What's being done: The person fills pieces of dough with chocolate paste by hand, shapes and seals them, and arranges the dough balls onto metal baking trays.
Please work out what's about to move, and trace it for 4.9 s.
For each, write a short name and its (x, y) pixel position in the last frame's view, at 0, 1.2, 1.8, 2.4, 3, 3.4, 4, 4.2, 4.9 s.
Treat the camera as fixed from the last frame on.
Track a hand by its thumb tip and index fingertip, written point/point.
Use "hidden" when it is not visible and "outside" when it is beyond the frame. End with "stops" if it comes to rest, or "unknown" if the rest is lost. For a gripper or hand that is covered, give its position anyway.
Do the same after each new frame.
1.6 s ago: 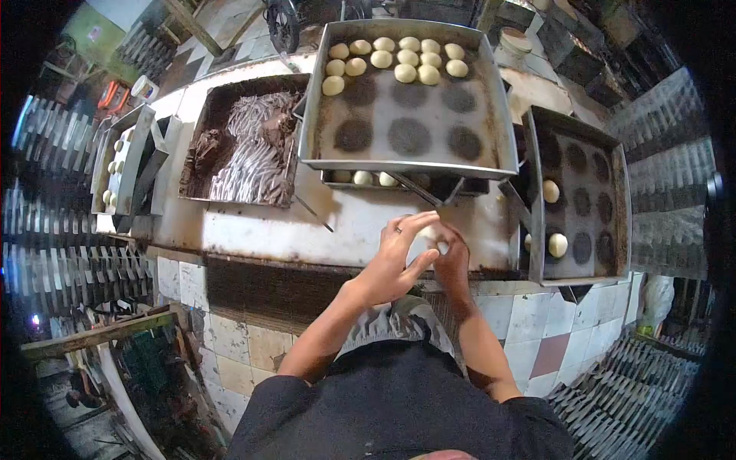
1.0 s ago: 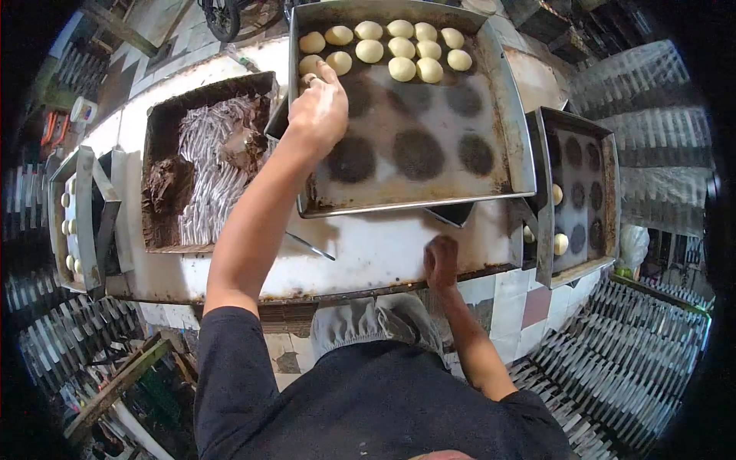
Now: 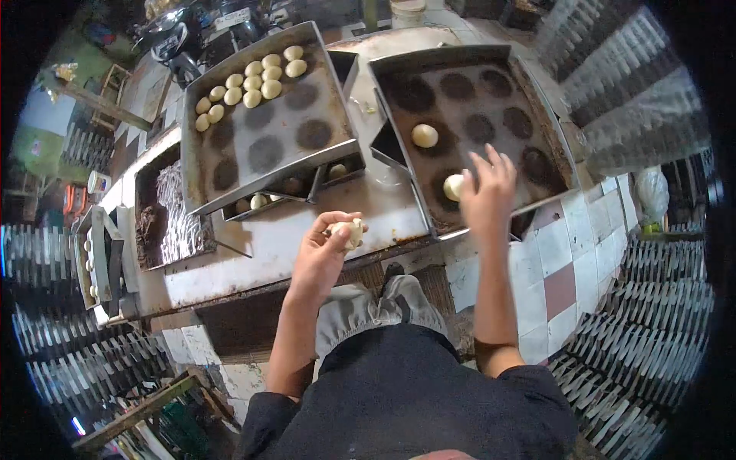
pale dough ball: (346, 233) (159, 268) (157, 258) (244, 292) (282, 274) (308, 259) (331, 245) stops
metal spoon: (230, 247) (198, 231) (223, 233) (231, 248) stops
left hand: (343, 225)/(345, 211) (156, 263)/(165, 260) (150, 261)/(158, 250) (224, 286)/(233, 269) (277, 292)/(265, 271) (223, 274)/(234, 276) (207, 285)/(213, 271) (198, 275)/(205, 265) (254, 91)/(247, 99)
right hand: (464, 170)/(469, 155) (187, 234)/(187, 230) (209, 240)/(210, 236) (264, 302)/(251, 300) (288, 270)/(283, 264) (241, 277)/(237, 261) (315, 238)/(316, 232) (332, 222)/(338, 221) (331, 238)/(331, 234)

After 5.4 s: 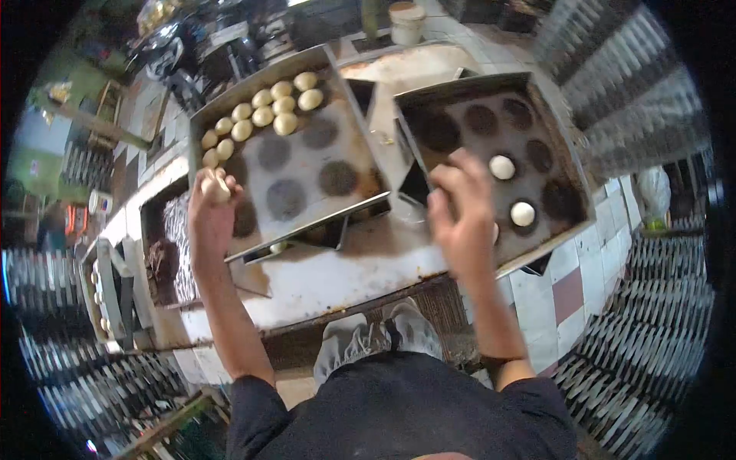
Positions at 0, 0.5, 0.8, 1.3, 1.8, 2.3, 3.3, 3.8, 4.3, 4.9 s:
pale dough ball: (216, 187) (240, 333) (165, 322) (196, 325) (186, 293) (243, 322) (348, 285) (385, 270) (430, 266) (529, 252)
metal spoon: (250, 292) (250, 292) (232, 278) (224, 270) (233, 280) (263, 281) stops
left hand: (211, 182)/(217, 174) (230, 332)/(236, 324) (162, 323)/(165, 311) (189, 328)/(194, 319) (176, 299)/(181, 291) (237, 333)/(238, 311) (322, 313)/(328, 306) (227, 312)/(233, 297) (250, 235)/(253, 223) (293, 116)/(282, 114)
right hand: (440, 203)/(442, 184) (232, 310)/(229, 297) (222, 290)/(220, 282) (208, 277)/(207, 270) (209, 292)/(210, 291) (248, 331)/(237, 311) (328, 310)/(324, 298) (368, 267)/(372, 260) (362, 275)/(365, 269) (547, 255)/(548, 235)

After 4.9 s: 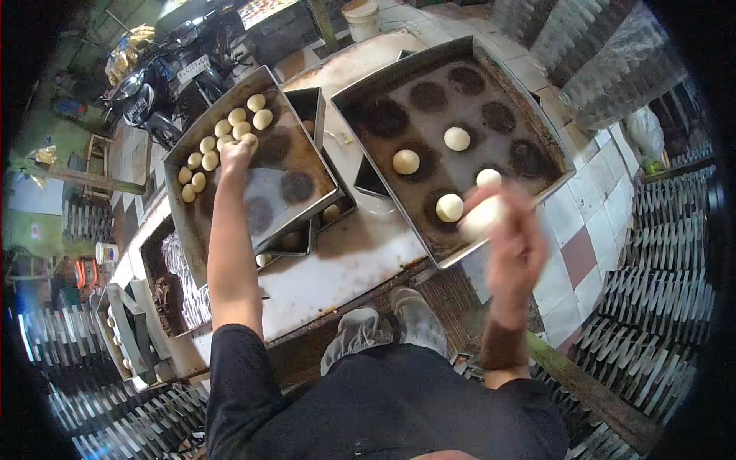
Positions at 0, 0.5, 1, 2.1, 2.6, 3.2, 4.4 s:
pale dough ball: (483, 219) (521, 162) stops
pale dough ball: (247, 143) (225, 327) (171, 351) (190, 355) (197, 322) (229, 334) (239, 353)
metal spoon: (263, 298) (263, 298) (263, 298) (214, 291) (199, 317) (242, 304) (242, 304)
left hand: (249, 138)/(241, 138) (225, 323)/(220, 312) (168, 352)/(167, 342) (182, 358)/(184, 350) (182, 327)/(188, 318) (219, 347)/(222, 331) (217, 359)/(228, 351)
right hand: (490, 217)/(487, 195) (233, 329)/(229, 321) (226, 310)/(225, 301) (204, 303)/(208, 301) (191, 326)/(192, 325) (226, 341)/(216, 326) (224, 365)/(221, 362)

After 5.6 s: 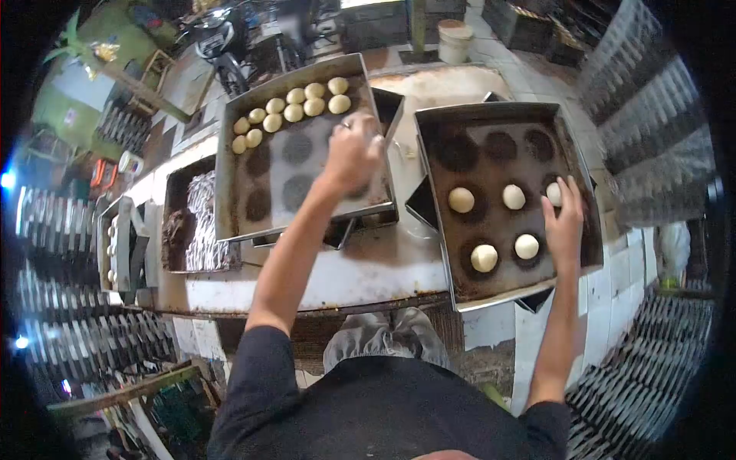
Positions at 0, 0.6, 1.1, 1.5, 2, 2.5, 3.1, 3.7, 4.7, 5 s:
pale dough ball: (339, 105) (217, 251) (176, 305) (169, 302) (193, 263) (210, 290) (307, 288) (240, 293) (426, 206) (446, 147)
metal spoon: (252, 273) (252, 273) (228, 238) (213, 213) (193, 262) (253, 269) stops
left hand: (379, 140)/(364, 121) (206, 257)/(224, 237) (170, 307)/(179, 297) (163, 302)/(169, 293) (176, 261)/(186, 258) (199, 303)/(207, 284) (297, 304)/(293, 289) (217, 303)/(232, 293) (391, 217)/(394, 167) (335, 123)/(321, 104)
right hand: (549, 200)/(560, 180) (277, 303)/(274, 295) (219, 241)/(218, 232) (213, 226)/(213, 220) (183, 268)/(184, 267) (226, 287)/(221, 277) (305, 295)/(303, 286) (226, 310)/(226, 304) (422, 208)/(423, 183) (439, 177)/(437, 147)

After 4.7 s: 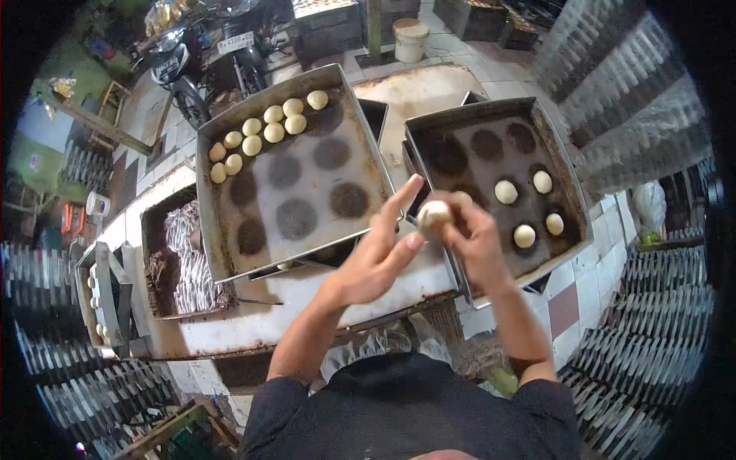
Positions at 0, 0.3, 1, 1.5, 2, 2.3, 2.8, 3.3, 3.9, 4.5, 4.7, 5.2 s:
pale dough ball: (434, 215) (443, 154) stops
pale dough ball: (296, 124) (294, 124) (237, 329) (170, 330) (203, 317) (195, 299) (225, 332) (324, 332) (270, 335) (385, 242) (421, 210) (488, 150)
metal spoon: (256, 301) (256, 301) (256, 301) (203, 257) (205, 285) (195, 303) (224, 302) (252, 299) stops
left hand: (422, 236)/(414, 184) (324, 140)/(306, 121) (223, 345)/(229, 317) (153, 336)/(159, 323) (188, 319)/(193, 312) (169, 303)/(180, 297) (210, 355)/(213, 332) (324, 355)/(317, 339) (253, 360)/(251, 338) (303, 335)/(315, 334) (385, 296)/(384, 291) (361, 159)/(343, 134)
right hand: (441, 220)/(436, 195) (449, 186)/(444, 157) (249, 310)/(241, 287) (205, 271)/(204, 266) (201, 288)/(201, 285) (189, 312)/(191, 311) (224, 347)/(215, 330) (332, 352)/(324, 336) (259, 355)/(256, 347) (310, 332)/(307, 312) (389, 295)/(377, 277) (483, 155)/(487, 132)

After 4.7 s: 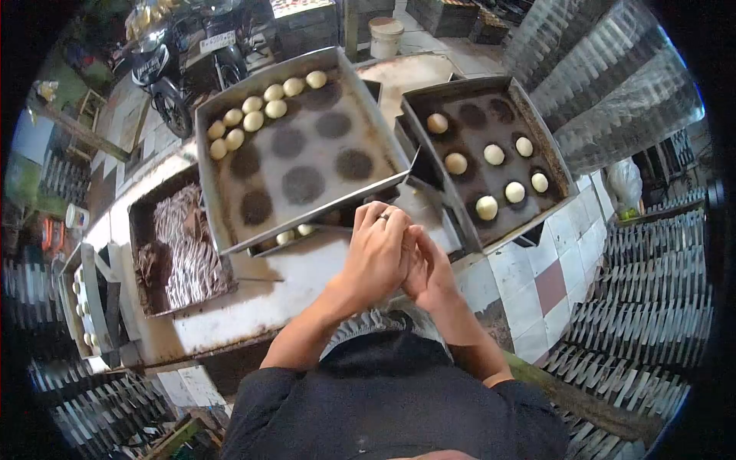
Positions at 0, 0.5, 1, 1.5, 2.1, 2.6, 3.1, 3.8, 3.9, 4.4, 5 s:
pale dough ball: (424, 167) (474, 120) stops
pale dough ball: (275, 109) (275, 109) (277, 132) (157, 344) (186, 299) (186, 292) (301, 322) (328, 317) (299, 324) (259, 326) (476, 126)
metal spoon: (255, 279) (255, 279) hidden hidden (203, 281) (242, 272) (256, 276) stops
left hand: (412, 228)/(408, 226) (368, 122)/(349, 102) (271, 144)/(267, 128) (156, 346)/(158, 333) (185, 298)/(190, 288) (177, 296)/(188, 285) (292, 313)/(297, 297) (327, 322)/(329, 302) (295, 328)/(298, 308) (249, 306)/(272, 307) (434, 164)/(418, 123)
right hand: (413, 231)/(397, 219) (472, 121)/(474, 101) (308, 296)/(300, 285) (217, 268)/(212, 260) (191, 281)/(186, 277) (238, 279)/(238, 276) (323, 328)/(311, 323) (337, 314)/(331, 308) (307, 320)/(303, 315) (268, 310)/(262, 305) (482, 132)/(477, 115)

